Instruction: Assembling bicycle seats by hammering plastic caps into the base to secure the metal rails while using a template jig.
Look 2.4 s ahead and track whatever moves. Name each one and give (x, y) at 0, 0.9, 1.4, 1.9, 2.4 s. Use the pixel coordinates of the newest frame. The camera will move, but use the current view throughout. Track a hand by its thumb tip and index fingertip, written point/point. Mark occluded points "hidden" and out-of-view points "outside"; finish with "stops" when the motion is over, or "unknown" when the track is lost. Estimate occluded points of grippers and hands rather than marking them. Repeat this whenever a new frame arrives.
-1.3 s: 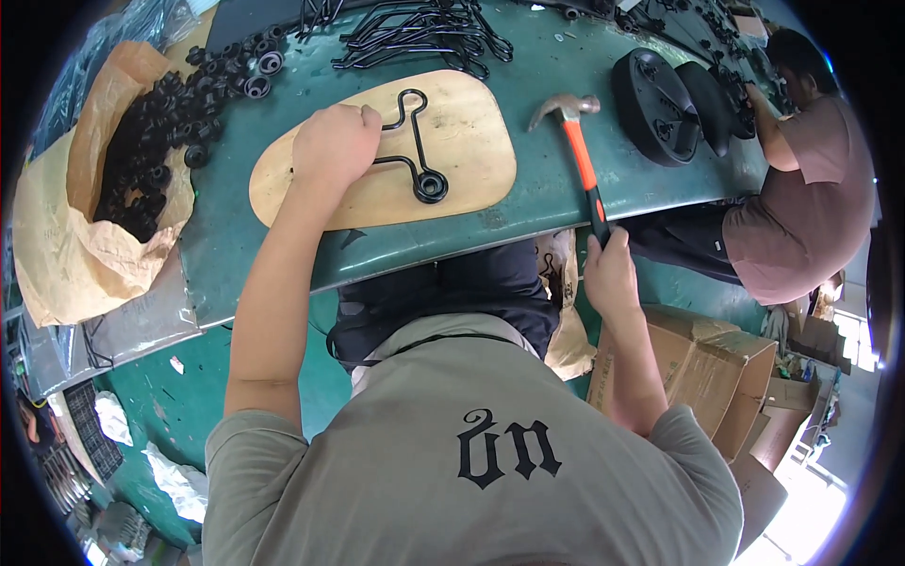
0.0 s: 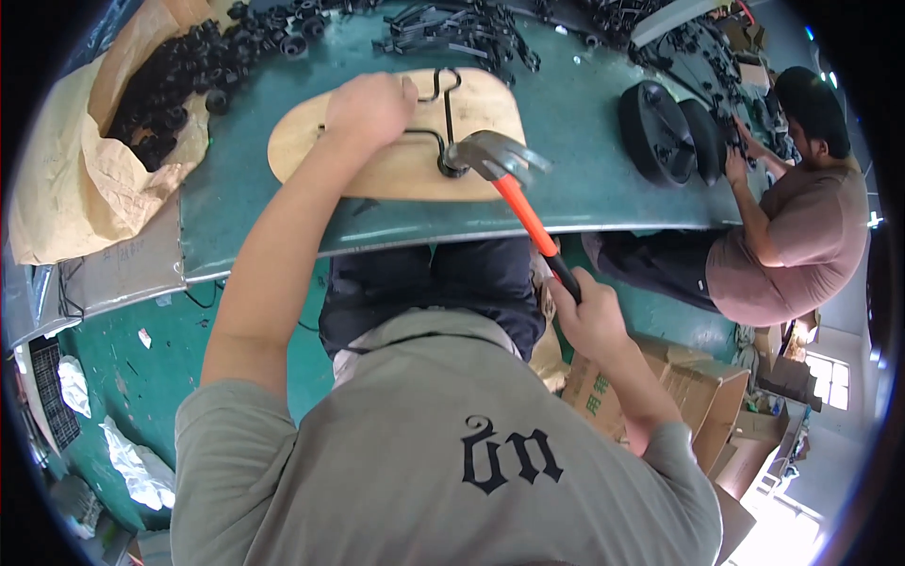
claw hammer with orange and black handle: (522, 209) (573, 144) (578, 139) (578, 139) (567, 153)
bent black metal seat rail: (448, 116) (432, 144) (433, 145) (439, 144) (432, 138)
round black plastic cap: (294, 45) (296, 42) (488, 93) (448, 86) (448, 86)
left hand: (403, 85)/(390, 107) (301, 51)/(290, 30) (418, 84)/(401, 88) (414, 97)/(389, 115) (407, 95)/(384, 113)
right hand: (550, 287)/(563, 290) (578, 193)/(596, 177) (472, 108)/(479, 78) (469, 118)/(474, 82) (581, 230)/(602, 213)

